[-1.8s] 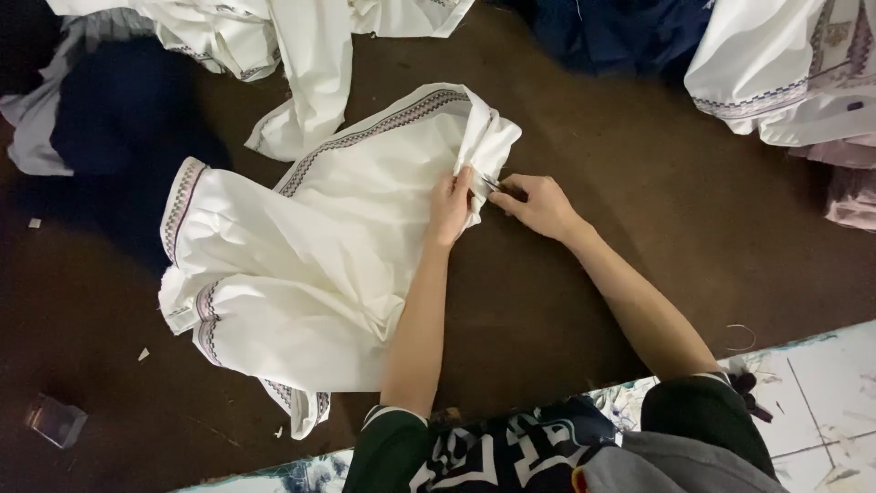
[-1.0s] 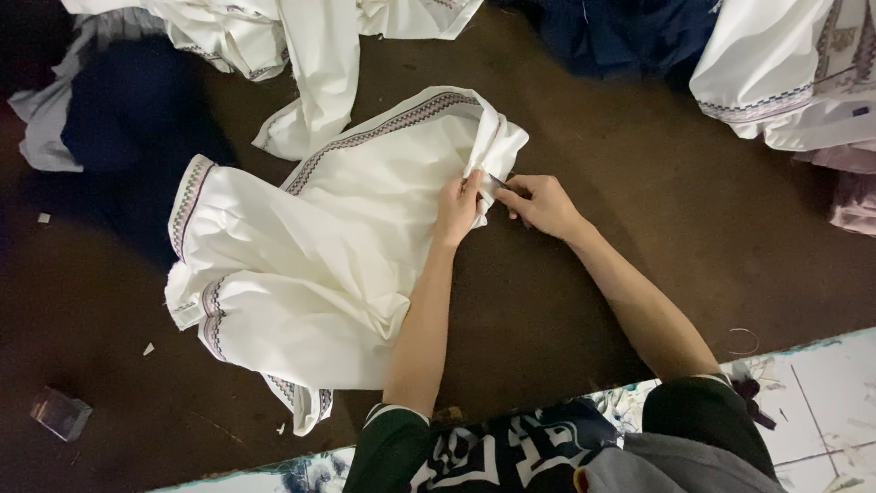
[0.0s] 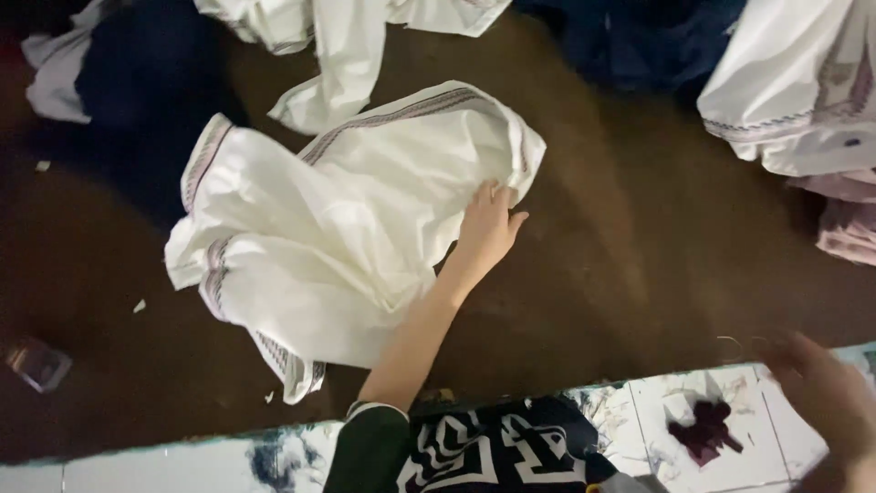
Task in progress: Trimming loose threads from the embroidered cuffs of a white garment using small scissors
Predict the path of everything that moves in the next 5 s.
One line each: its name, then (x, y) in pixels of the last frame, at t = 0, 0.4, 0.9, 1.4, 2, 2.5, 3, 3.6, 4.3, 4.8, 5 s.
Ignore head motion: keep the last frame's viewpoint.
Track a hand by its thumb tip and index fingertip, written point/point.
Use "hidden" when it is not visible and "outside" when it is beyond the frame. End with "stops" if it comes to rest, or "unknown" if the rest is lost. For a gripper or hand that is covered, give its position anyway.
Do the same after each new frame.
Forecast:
white garment with embroidered trim: (349, 233) (353, 222) (369, 226) (457, 174) (448, 214) (475, 211) (578, 246) (488, 254) (477, 250) (490, 257) (485, 259)
small thread scissors: (599, 238) (673, 307) hidden hidden (670, 313) (676, 251) hidden hidden (717, 306) (714, 294) (711, 281)
left hand: (521, 209)/(505, 195) (308, 224)/(248, 217) (287, 267)/(286, 264) (562, 364)/(557, 322) (467, 321)/(456, 294) (419, 186)/(400, 170) (283, 172)/(282, 179) (562, 310)/(545, 287) (399, 253)/(393, 244) (347, 380)/(356, 372) outside
right hand: (757, 348)/(768, 341) (645, 313)/(649, 298) (379, 158)/(379, 140) (712, 57)/(724, 39) (655, 306)/(665, 283) (667, 247)/(672, 236) outside/(846, 84) (648, 277)/(630, 277) (680, 298)/(714, 335) (678, 289)/(711, 325) (676, 280)/(689, 291)

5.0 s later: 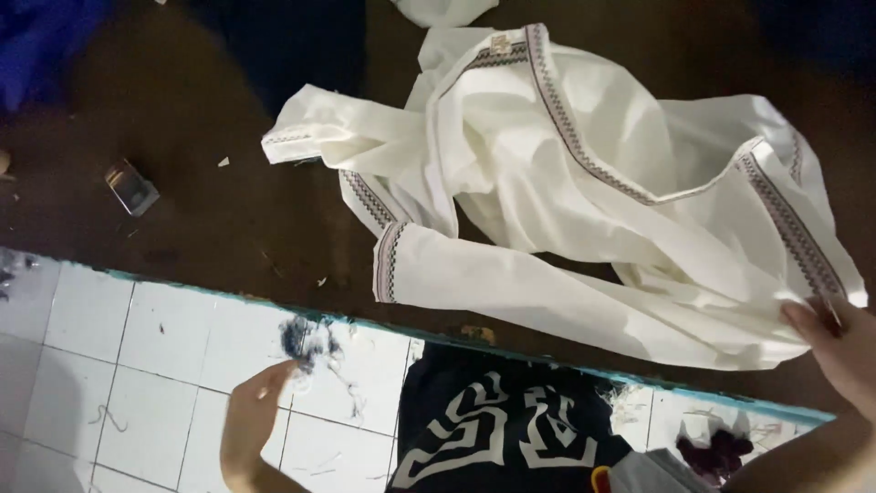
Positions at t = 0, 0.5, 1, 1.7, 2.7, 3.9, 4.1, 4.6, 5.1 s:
white garment with embroidered trim: (575, 212) (562, 211) (559, 211) (563, 199) (611, 135) (669, 142) (657, 141) (664, 124) (653, 118)
small thread scissors: (831, 315) (748, 281) (756, 284) hidden hidden (576, 281) (541, 270) (521, 265) (519, 213)
left hand: (284, 379)/(293, 370) (346, 179)/(331, 151) (274, 284)/(251, 278) (295, 206)/(300, 217) (393, 163)/(407, 133) (491, 254)/(483, 220) (494, 260)/(487, 238) (480, 249)/(474, 253) (470, 218)/(467, 219)
right hand: (786, 301)/(793, 318) (725, 280)/(742, 271) (728, 273)/(737, 268) (739, 245)/(744, 250) (705, 180)/(707, 144) (577, 292)/(576, 261) (541, 288)/(546, 260) (520, 277)/(536, 272) (519, 231)/(535, 213)

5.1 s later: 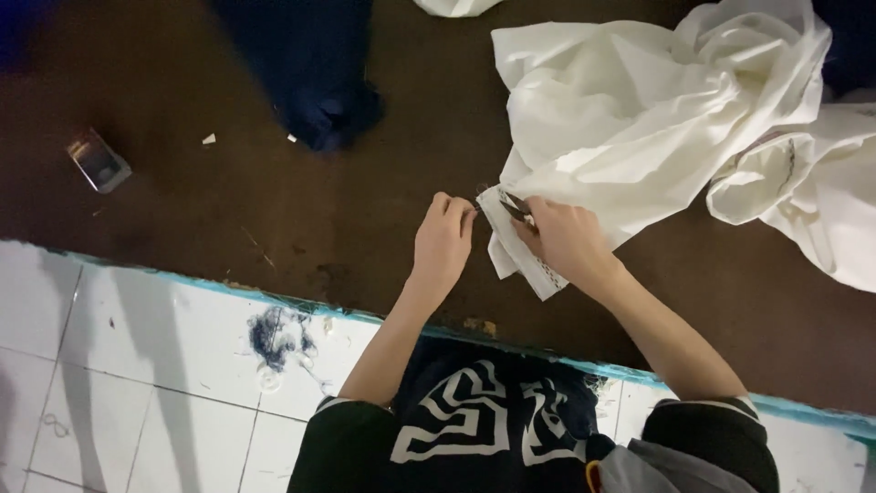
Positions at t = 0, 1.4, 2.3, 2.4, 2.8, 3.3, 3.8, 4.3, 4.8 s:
white garment with embroidered trim: (664, 123) (672, 128) (685, 141) (688, 143) (669, 139) (677, 146) (696, 127) (687, 140) (682, 141)
small thread scissors: (519, 211) (551, 215) (518, 218) (513, 221) (702, 391) (704, 374) (507, 225) (519, 239) (650, 392)
left hand: (472, 214)/(468, 214) (378, 257)/(358, 229) (513, 184)/(508, 207) (518, 181)/(512, 204) (501, 162)/(497, 181) (510, 184)/(508, 175) (509, 187)/(503, 182) (532, 177)/(522, 182) (518, 161)/(502, 172)
right hand: (519, 229)/(534, 212) (533, 224)/(535, 208) (529, 219)/(525, 210) (530, 223)/(524, 211) (682, 372)/(668, 372) (664, 365)/(665, 333) (528, 236)/(527, 222) (543, 227)/(542, 235) (648, 389)/(631, 370)

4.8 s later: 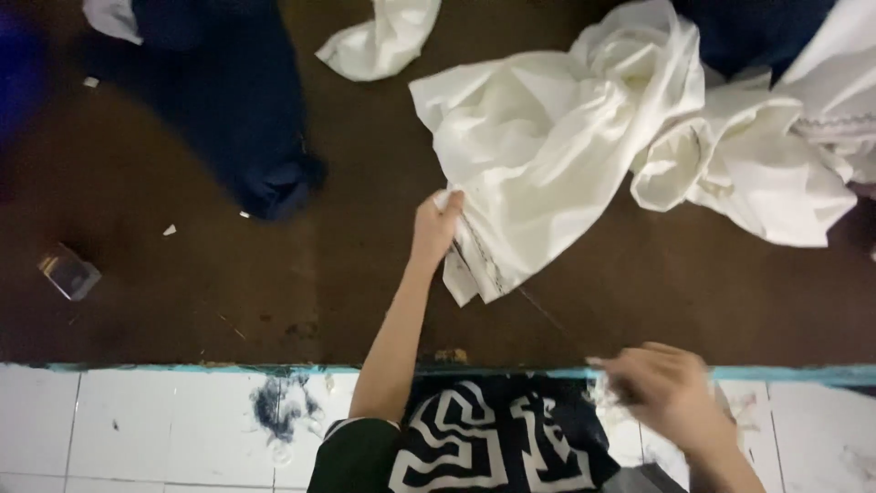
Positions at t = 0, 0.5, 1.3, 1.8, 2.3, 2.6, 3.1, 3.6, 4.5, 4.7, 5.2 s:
white garment with embroidered trim: (602, 144) (611, 135) (605, 144) (607, 145) (602, 140) (604, 139) (600, 137) (603, 139) (618, 135) (617, 136) (607, 134)
small thread scissors: (623, 389) (801, 418) (514, 268) (496, 278) (716, 397) (776, 433) (531, 290) (526, 272) (762, 431) (732, 398) (517, 272)
left hand: (459, 190)/(449, 203) (465, 242)/(451, 267) (483, 255)/(484, 268) (478, 246)/(476, 276) (432, 202)/(453, 196) (475, 251)/(480, 234) (510, 303)/(504, 237) (496, 266)/(503, 278) (461, 214)/(456, 186) (468, 229)/(477, 233) (487, 258)/(478, 282)
right hand: (623, 386)/(600, 370) (769, 405)/(793, 422) (503, 274)/(503, 260) (508, 286)/(500, 267) (692, 393)/(682, 376) (742, 415)/(771, 429) (506, 289)/(515, 262) (508, 277)/(513, 266) (746, 425)/(762, 414) (699, 382)/(711, 371) (513, 281)/(509, 259)

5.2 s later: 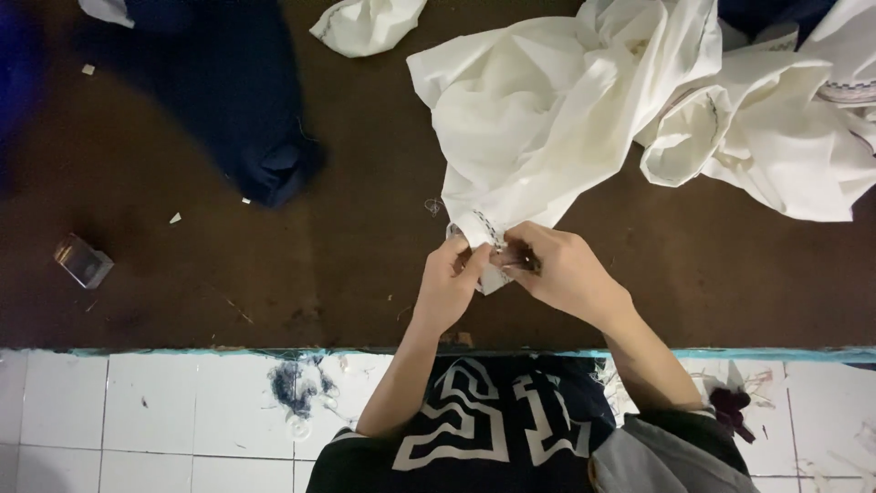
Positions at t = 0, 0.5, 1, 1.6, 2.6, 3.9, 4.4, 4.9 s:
small thread scissors: (517, 257) (502, 281) (747, 377) (561, 294) (522, 301) (527, 263) (501, 297) (505, 366)
left hand: (485, 244)/(476, 269) (490, 235)/(490, 258) (439, 205)/(431, 173) (473, 253)/(453, 204) (498, 228)/(501, 251) (473, 240)/(476, 244) (482, 230)/(484, 256) (427, 196)/(406, 175)
right hand: (514, 267)/(508, 245) (515, 263)/(519, 273) (734, 346)/(716, 336) (535, 290)/(528, 263) (523, 279)/(527, 296) (501, 263)/(502, 240) (504, 269)/(512, 280) (496, 340)/(488, 341)

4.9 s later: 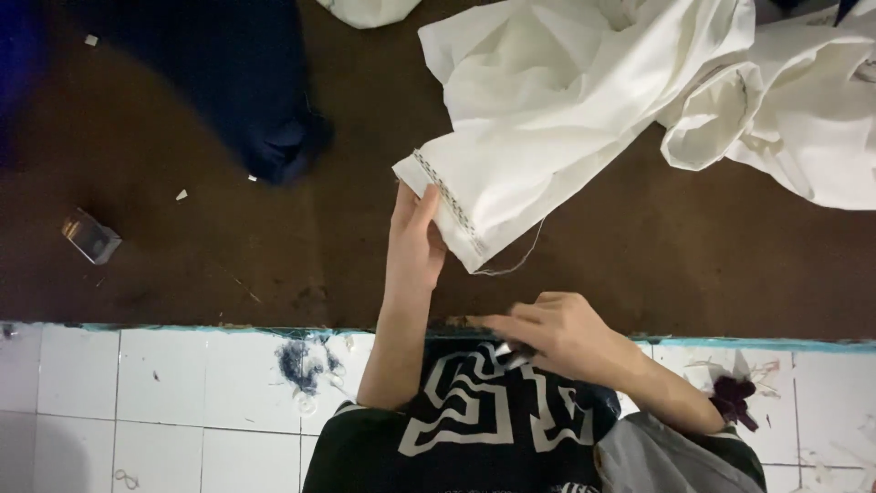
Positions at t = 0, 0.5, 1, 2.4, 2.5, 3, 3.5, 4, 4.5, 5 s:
white garment with embroidered trim: (630, 89) (628, 90) (623, 97) (627, 102) (625, 103) (625, 105) stops
small thread scissors: (513, 355) (518, 257) (574, 216) (609, 220) (608, 259) (594, 266) (660, 242) (681, 239) (646, 246) (698, 224)
left hand: (436, 179)/(414, 156) (461, 222)/(432, 160) (402, 233)/(411, 230) (509, 268)/(529, 294) (508, 270)/(529, 298) (515, 291)/(539, 312) (504, 253)/(497, 213) (553, 239)/(560, 235) (566, 252)/(569, 230) (530, 287)/(536, 297)
right hand: (505, 328)/(497, 329) (493, 244)/(504, 217) (571, 198)/(567, 195) (578, 226)/(614, 205) (576, 264)/(601, 241) (577, 274)/(580, 252) (611, 227)/(617, 228) (643, 219)/(629, 233) (622, 230)/(600, 245) (689, 208)/(639, 211)

